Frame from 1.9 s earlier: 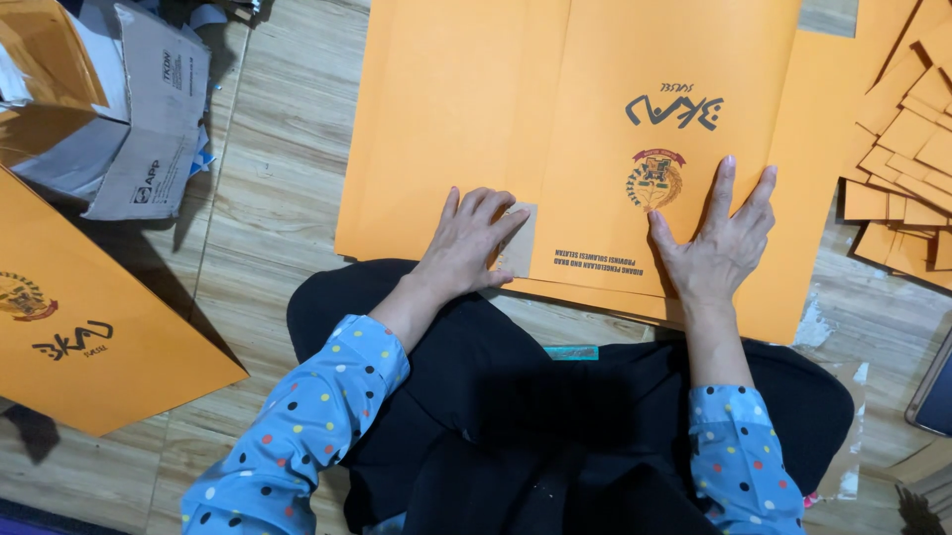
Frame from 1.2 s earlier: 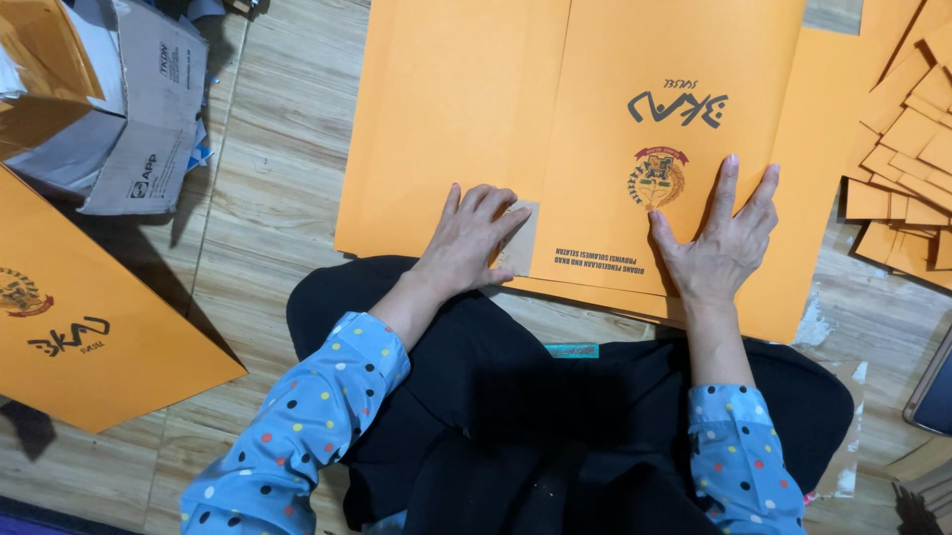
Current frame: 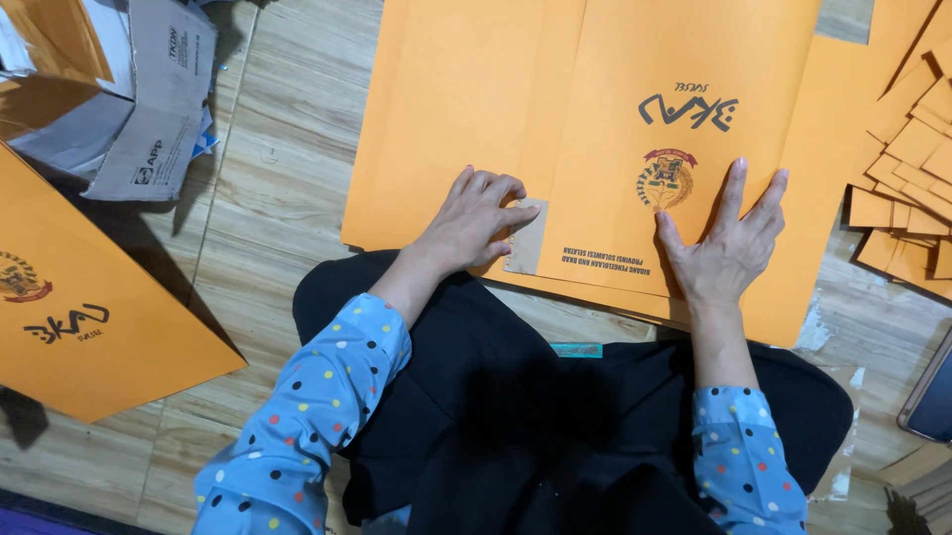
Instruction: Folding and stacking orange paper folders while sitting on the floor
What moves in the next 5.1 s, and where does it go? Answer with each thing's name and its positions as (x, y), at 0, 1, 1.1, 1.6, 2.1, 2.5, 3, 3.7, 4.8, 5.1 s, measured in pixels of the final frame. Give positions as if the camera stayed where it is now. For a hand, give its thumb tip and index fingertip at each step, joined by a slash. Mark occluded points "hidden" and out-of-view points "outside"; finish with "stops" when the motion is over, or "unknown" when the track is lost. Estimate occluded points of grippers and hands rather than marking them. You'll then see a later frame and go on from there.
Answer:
small perforated cardboard piece: (527, 236) (527, 238) (528, 240) (531, 222) (529, 218) (529, 218) (529, 216) (530, 216) (530, 217) (527, 238)
left hand: (510, 253)/(532, 216) (506, 236)/(534, 216) (499, 240)/(540, 227) (533, 267)/(539, 233) (525, 256)/(544, 228) (534, 254)/(544, 229) (532, 255)/(541, 232) (531, 257)/(542, 230) (505, 263)/(530, 247) (505, 236)/(514, 244)

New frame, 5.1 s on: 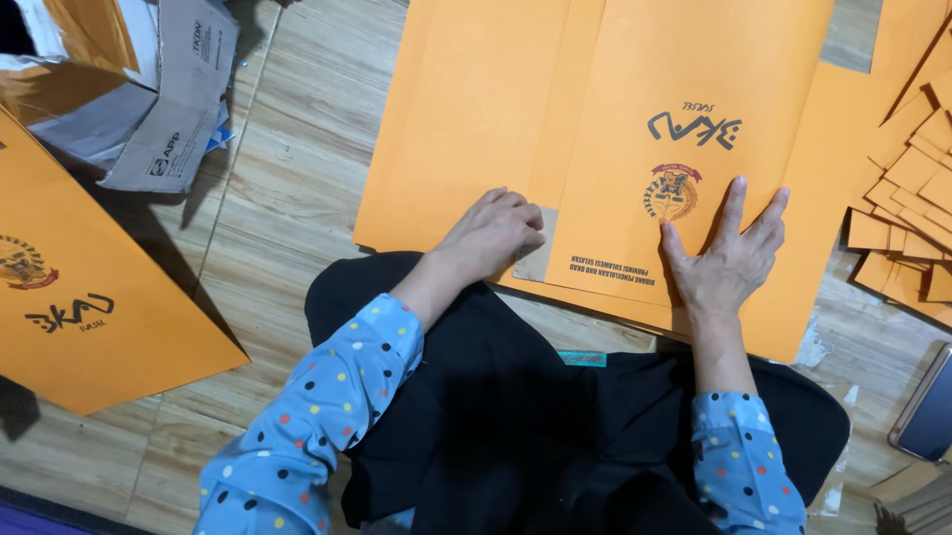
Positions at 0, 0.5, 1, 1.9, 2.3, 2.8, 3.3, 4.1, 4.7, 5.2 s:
small perforated cardboard piece: (537, 245) (538, 245) (539, 245) (537, 246) (538, 246) (539, 246) (538, 247) (541, 237) (540, 224) (540, 224)
left hand: (515, 243)/(523, 251) (514, 267)/(520, 254) (513, 269)/(523, 249) (517, 242)/(517, 250) (520, 277)/(534, 245) (516, 274)/(531, 245) (517, 272)/(532, 245) (522, 247)/(536, 248) (543, 249)/(549, 238) (546, 255)/(553, 242)

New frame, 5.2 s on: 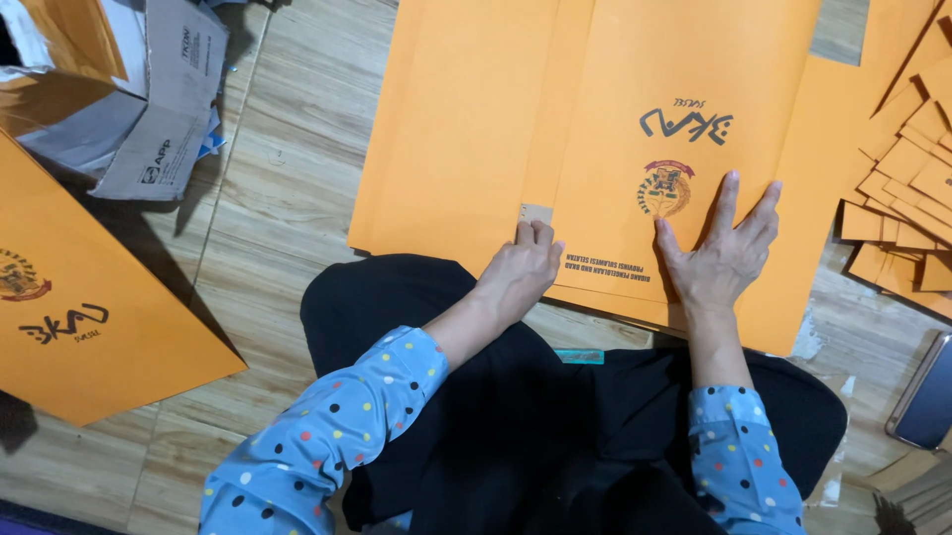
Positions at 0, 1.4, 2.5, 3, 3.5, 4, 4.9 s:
orange printed paper folder: (678, 138) (674, 140) (665, 142) (660, 142) (664, 145) (659, 146) (667, 151)
left hand: (540, 252)/(547, 240) (551, 260)/(556, 252) (619, 240)/(662, 200) (623, 276)/(658, 203) (620, 274)/(661, 200) (616, 240)/(661, 198) (613, 219)/(654, 207)
right hand: (660, 215)/(735, 173) (662, 222)/(728, 182) (731, 295)/(816, 280) (742, 244)/(844, 228) (782, 98)/(897, 68) (723, 325)/(795, 275) (707, 279)/(725, 281)

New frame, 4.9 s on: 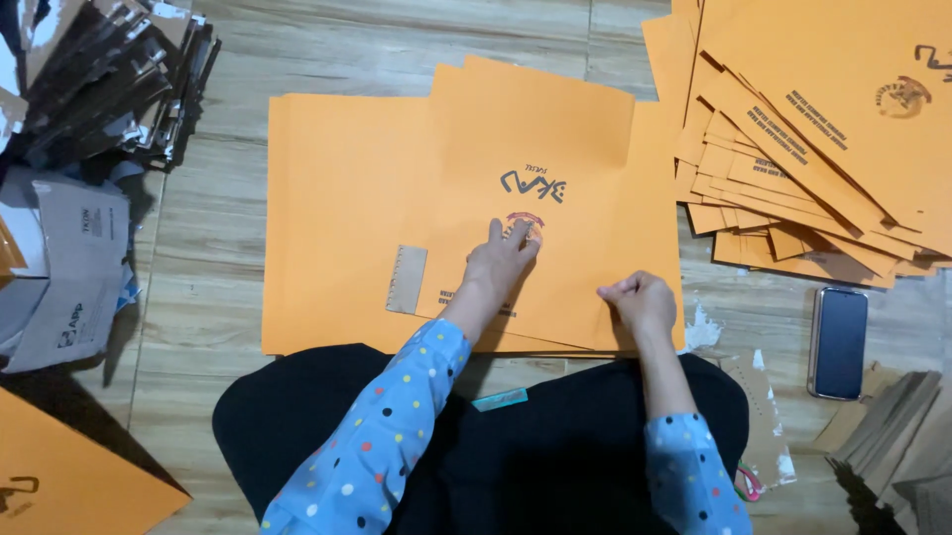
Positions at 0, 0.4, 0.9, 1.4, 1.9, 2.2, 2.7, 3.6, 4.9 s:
orange printed paper folder: (528, 201) (529, 199) (530, 201) (531, 203) (525, 200) (523, 203) (485, 186) (490, 179) (485, 191)
small teal bar: (500, 400) (500, 400) (500, 400) (500, 400) (500, 400) (508, 383) (524, 352) (628, 115) (499, 384)
left hand: (498, 267)/(531, 249) (505, 263)/(532, 243) (485, 276)/(534, 235) (504, 261)/(532, 244) (518, 256)/(527, 241) (593, 320)/(600, 308) (486, 326)/(511, 265) (474, 303)/(514, 247) (486, 343)/(465, 285)
right hand: (601, 297)/(618, 295) (622, 181)/(641, 177) (638, 116)/(663, 99) (620, 189)/(640, 188) (578, 379)/(587, 376) (516, 389)/(522, 379) (522, 366)/(518, 345) (626, 127)/(635, 108) (518, 301)/(537, 299)

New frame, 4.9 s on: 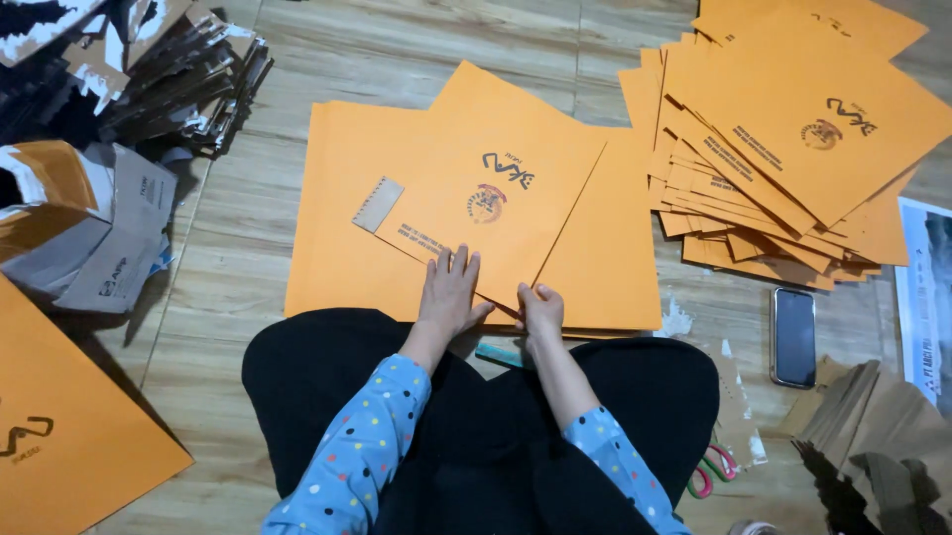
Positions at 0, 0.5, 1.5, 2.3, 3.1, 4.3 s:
orange printed paper folder: (494, 184) (519, 165) (755, 124) stops
orange printed paper folder: (379, 260) (379, 260) (481, 218) (481, 217) (506, 206) (499, 215)
left hand: (493, 307)/(477, 256) (435, 270)/(422, 233) (475, 326)/(479, 303) (477, 317)/(480, 304) (493, 285)/(487, 278) (490, 298)/(480, 298)
right hand: (518, 286)/(533, 289) (560, 285)/(573, 270) (643, 285)/(655, 279) (641, 272)/(655, 272) (495, 308)/(501, 305) (512, 278)/(552, 241)

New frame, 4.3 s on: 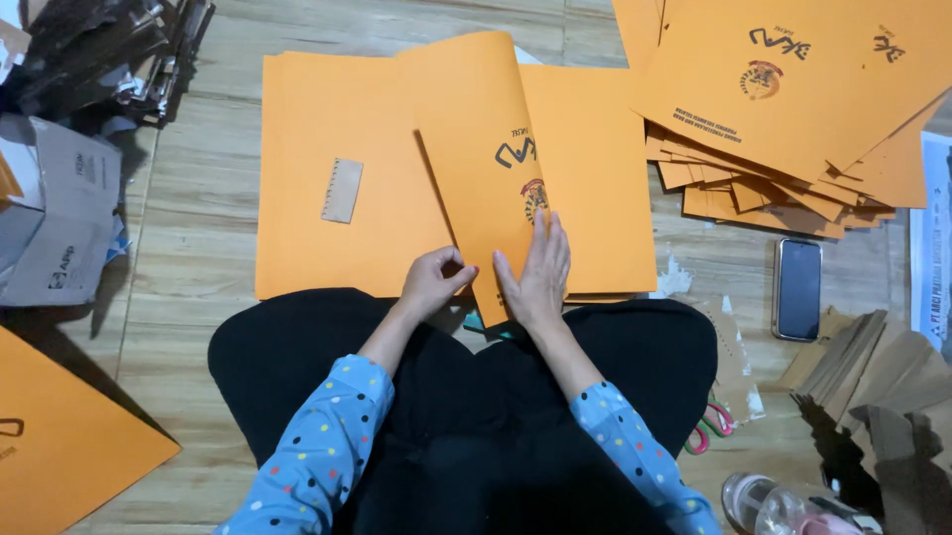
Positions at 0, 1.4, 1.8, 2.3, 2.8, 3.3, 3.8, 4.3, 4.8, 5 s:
orange printed paper folder: (483, 178) (585, 107) (604, 28) (628, 101) (626, 41) (567, 146) (531, 141) (547, 126) stops
small perforated cardboard piece: (342, 190) (342, 190) (342, 190) (342, 190) (342, 190) (342, 190) (342, 190) (397, 130) (399, 152) (395, 154)
left hand: (477, 271)/(466, 271) (355, 175)/(281, 141) (331, 99)/(323, 78) (362, 158)/(365, 146) (419, 166)/(396, 130) (450, 194)/(446, 200) (458, 194)/(457, 185) (413, 171)/(408, 128) (385, 185)/(399, 129) (391, 191)/(389, 139)
right hand: (497, 253)/(539, 208) (782, 170)/(785, 151) (839, 175)/(855, 150) (742, 199)/(788, 218) (778, 180)/(777, 197) (539, 200)/(543, 177) (518, 195)/(535, 159) (559, 186)/(605, 132) stops

